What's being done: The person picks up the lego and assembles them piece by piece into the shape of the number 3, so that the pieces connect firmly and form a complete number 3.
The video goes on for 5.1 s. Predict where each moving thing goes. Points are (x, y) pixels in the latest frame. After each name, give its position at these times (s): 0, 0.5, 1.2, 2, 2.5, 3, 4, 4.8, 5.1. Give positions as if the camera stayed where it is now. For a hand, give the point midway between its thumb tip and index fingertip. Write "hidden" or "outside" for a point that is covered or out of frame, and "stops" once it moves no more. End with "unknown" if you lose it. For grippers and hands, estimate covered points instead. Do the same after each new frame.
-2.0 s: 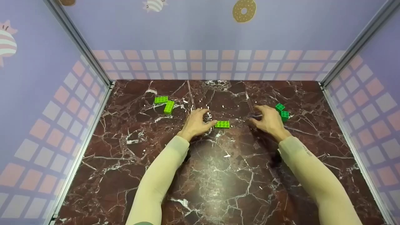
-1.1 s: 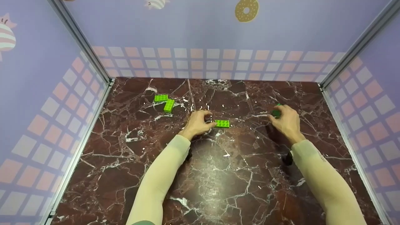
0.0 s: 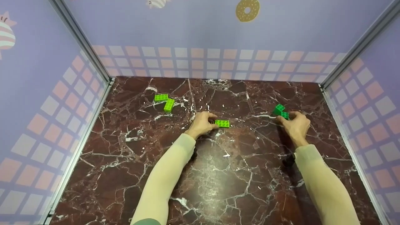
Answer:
dark green square lego brick: (285, 116) (285, 115) (285, 115) (285, 114) (281, 111) (272, 111) (255, 111) (245, 112) (241, 113)
right hand: (282, 113) (281, 113) (282, 113) (283, 112) (278, 109) (272, 109) (255, 108) (244, 109) (240, 109)

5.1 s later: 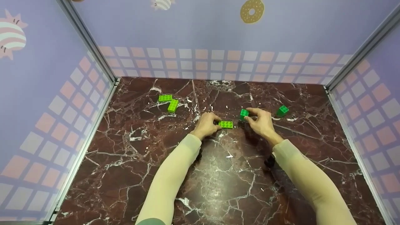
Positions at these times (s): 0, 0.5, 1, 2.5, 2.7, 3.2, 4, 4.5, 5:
dark green square lego brick: (244, 114) (236, 117) (233, 119) stops
right hand: (243, 111) (235, 114) (231, 116) (229, 118) stops

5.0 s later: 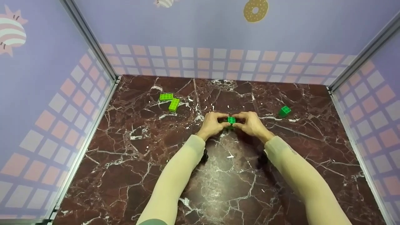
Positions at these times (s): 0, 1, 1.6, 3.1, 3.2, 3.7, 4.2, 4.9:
left hand: (227, 117) (227, 117) (225, 116) (199, 104) (197, 104) (187, 103) (178, 103) (172, 102)

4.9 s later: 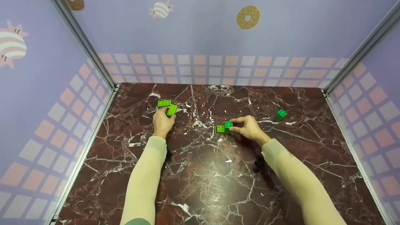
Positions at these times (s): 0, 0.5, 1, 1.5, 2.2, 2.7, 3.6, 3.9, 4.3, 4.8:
lime green rectangular lego brick: (172, 111) (172, 110) (172, 110) (171, 110) (172, 109) (175, 107) (181, 107) (185, 107) (194, 108) (204, 110)
left hand: (170, 108) (169, 110) (169, 110) (169, 109) (168, 108) (170, 107) (177, 106) (180, 106) (188, 107) (198, 109)

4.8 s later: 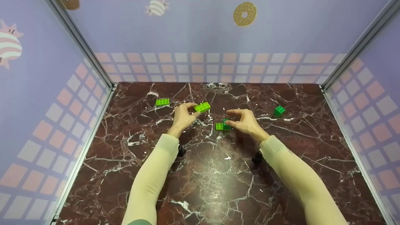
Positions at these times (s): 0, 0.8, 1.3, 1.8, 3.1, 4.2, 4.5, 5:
lime green rectangular lego brick: (202, 108) (219, 114) (224, 117) stops
left hand: (196, 107) (213, 112) (217, 114) stops

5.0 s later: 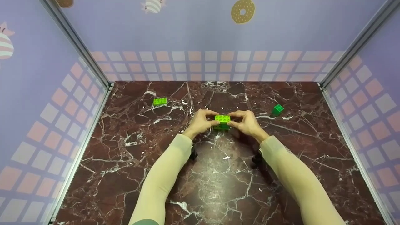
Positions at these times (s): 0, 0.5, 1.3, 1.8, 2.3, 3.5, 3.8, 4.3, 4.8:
right hand: (225, 117) (225, 117) (225, 117) (227, 116) (235, 114) (260, 109) (269, 107) (278, 108) (278, 107)

